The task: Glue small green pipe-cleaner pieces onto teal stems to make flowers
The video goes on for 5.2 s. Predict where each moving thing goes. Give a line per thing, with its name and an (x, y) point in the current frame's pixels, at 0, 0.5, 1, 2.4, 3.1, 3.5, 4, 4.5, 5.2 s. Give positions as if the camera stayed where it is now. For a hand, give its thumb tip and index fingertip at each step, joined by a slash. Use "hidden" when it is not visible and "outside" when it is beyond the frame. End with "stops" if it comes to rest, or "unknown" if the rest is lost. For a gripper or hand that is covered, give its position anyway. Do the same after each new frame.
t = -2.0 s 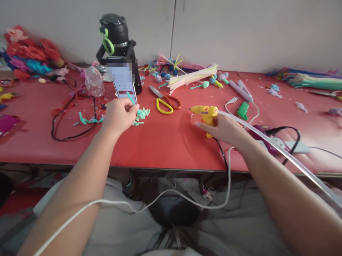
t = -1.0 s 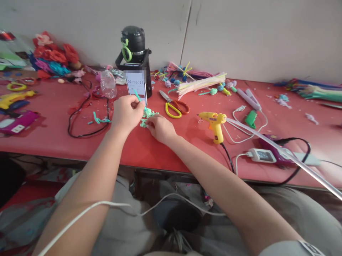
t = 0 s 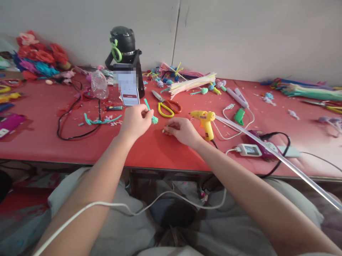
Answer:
teal pipe-cleaner flower stem: (150, 112) (173, 128) (175, 126) (174, 121) stops
small green pipe-cleaner piece: (164, 131) (179, 127) (180, 125) (179, 126) (180, 126) (178, 126) (179, 126) hidden hidden
left hand: (153, 112)/(147, 120) (176, 129)/(169, 137) (182, 128)/(175, 134) (181, 121)/(176, 125) (182, 119)/(175, 128) (182, 118)/(174, 128) (180, 117)/(172, 126) (180, 120)/(173, 127) (182, 120)/(175, 127)
right hand: (165, 128)/(165, 129) (181, 125)/(182, 129) (180, 123)/(182, 129) (178, 123)/(181, 132) (180, 122)/(182, 131) (179, 123)/(182, 131) (182, 125)/(184, 129) (181, 127)/(182, 131) (179, 126)/(182, 128)

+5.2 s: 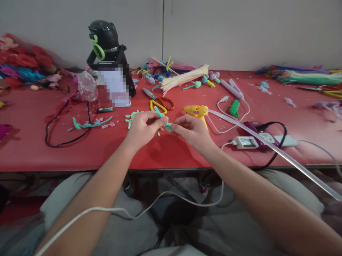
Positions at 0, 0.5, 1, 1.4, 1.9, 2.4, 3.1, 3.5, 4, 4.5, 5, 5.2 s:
teal pipe-cleaner flower stem: (164, 120) (155, 116) (155, 117) (154, 118) (156, 119) (156, 118) (155, 117) (135, 106) (134, 108) (128, 107) stops
yellow hot glue gun: (199, 113) (199, 113) (193, 116) (188, 125) (186, 126) (186, 126) (186, 126) (196, 115) (196, 112) stops
left hand: (172, 118)/(166, 126) (163, 113)/(156, 124) (160, 116)/(155, 126) (162, 116)/(152, 127) (161, 116)/(154, 126) (161, 116)/(155, 126) (162, 114)/(153, 126) (140, 102)/(136, 113) (138, 106)/(132, 117) (134, 108)/(126, 117) (130, 108)/(123, 117) (131, 108)/(122, 117)
right hand: (170, 125)/(174, 127) (181, 130)/(200, 140) (188, 125)/(195, 128) (179, 131)/(181, 136) (177, 133)/(181, 139) (177, 133)/(185, 141) (178, 133)/(186, 141) (186, 120)/(189, 124) (195, 126)/(212, 131) (156, 126)/(152, 127) (139, 120)/(138, 118) (138, 121)/(139, 122)

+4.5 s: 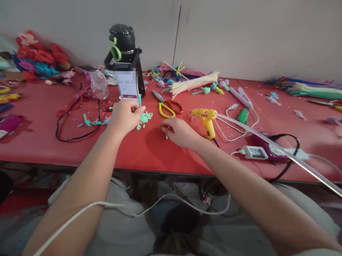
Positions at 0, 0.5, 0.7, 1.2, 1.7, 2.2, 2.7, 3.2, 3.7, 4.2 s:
teal pipe-cleaner flower stem: (141, 107) (139, 109) (139, 109) (154, 117) (177, 130) (180, 130) (181, 134) (180, 133) (177, 127) (177, 126)
small green pipe-cleaner piece: hidden hidden (146, 122) (161, 124) (183, 125) (187, 128) (184, 133) (183, 132) (183, 132) (180, 134)
left hand: (146, 108)/(138, 117) (142, 108)/(135, 117) (142, 108)/(134, 117) (158, 116)/(150, 126) (184, 129)/(174, 140) (187, 129)/(177, 138) (188, 135)/(176, 142) (187, 134)/(175, 142) (187, 126)/(174, 136) (186, 124)/(174, 135)
right hand: (165, 128)/(161, 129) (148, 120)/(147, 118) (147, 122)/(148, 123) (160, 119)/(163, 126) (183, 123)/(182, 129) (188, 127)/(186, 132) (185, 132)/(186, 137) (188, 133)/(187, 138) (188, 131)/(187, 135) (185, 134)/(181, 137)

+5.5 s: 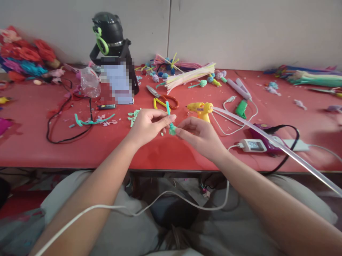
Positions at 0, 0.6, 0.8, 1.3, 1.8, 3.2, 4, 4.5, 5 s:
teal pipe-cleaner flower stem: (170, 119) (166, 117) (159, 111) (158, 113) (157, 113) (156, 113) (148, 108) (154, 113) (154, 116)
yellow hot glue gun: (203, 110) (203, 110) (203, 110) (201, 111) (190, 124) (190, 126) (198, 110) stops
left hand: (180, 117)/(171, 127) (175, 114)/(167, 125) (166, 108)/(160, 120) (165, 110)/(159, 121) (166, 109)/(156, 121) (165, 109)/(155, 121) (153, 105)/(148, 118) (160, 111)/(153, 122) (161, 113)/(154, 124)
right hand: (175, 129)/(179, 131) (182, 123)/(184, 129) (197, 125)/(208, 137) (189, 119)/(200, 122) (180, 131)/(181, 133) (180, 132)/(177, 130) (192, 122)/(205, 125) (167, 133)/(162, 131) (163, 134)/(162, 136)

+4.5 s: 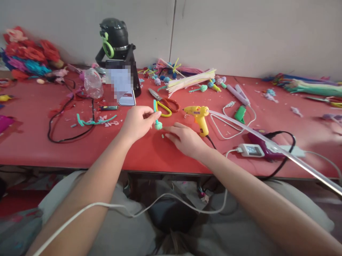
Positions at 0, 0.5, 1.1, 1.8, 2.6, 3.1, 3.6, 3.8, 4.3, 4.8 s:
teal pipe-cleaner flower stem: (157, 115) (156, 118) (167, 127) (168, 125) (168, 126) (168, 128) (166, 122) stops
small green pipe-cleaner piece: (163, 137) (162, 137) (173, 124) (174, 124) (173, 125) (173, 127) (170, 130) (169, 131) (169, 132) hidden
left hand: (163, 113)/(155, 124) (163, 116)/(156, 126) (177, 125)/(165, 137) (177, 125)/(169, 132) (175, 127)/(164, 134) (177, 128)/(165, 135) (177, 120)/(167, 130) (178, 119)/(168, 131) (178, 119)/(165, 131) (176, 116)/(164, 129)
right hand: (169, 135)/(164, 133) (164, 136)/(163, 138) (174, 122)/(176, 124) (172, 122)/(175, 125) (174, 125)/(173, 128) (177, 126)/(176, 130) (176, 128)/(175, 132) (174, 130)/(171, 133) (175, 131)/(168, 134) (178, 131)/(169, 134)

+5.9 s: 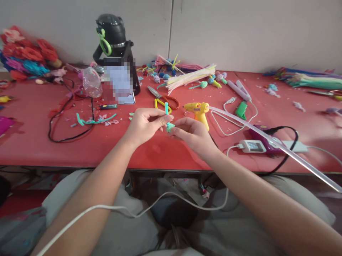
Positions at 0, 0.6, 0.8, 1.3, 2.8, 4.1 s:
teal pipe-cleaner flower stem: (168, 119) (168, 118) (162, 113) (148, 107) (156, 112) (137, 102)
yellow hot glue gun: (199, 111) (199, 111) (199, 111) (199, 111) (186, 124) (206, 112)
left hand: (177, 116)/(170, 124) (177, 117)/(170, 124) (172, 111)/(164, 122) (154, 105)/(149, 112) (164, 109)/(157, 115) (141, 98)/(137, 104)
right hand: (170, 128)/(175, 126) (170, 129)/(173, 127) (179, 127)/(180, 129) (201, 128)/(214, 129) (177, 131)/(179, 135) (197, 123)/(209, 124)

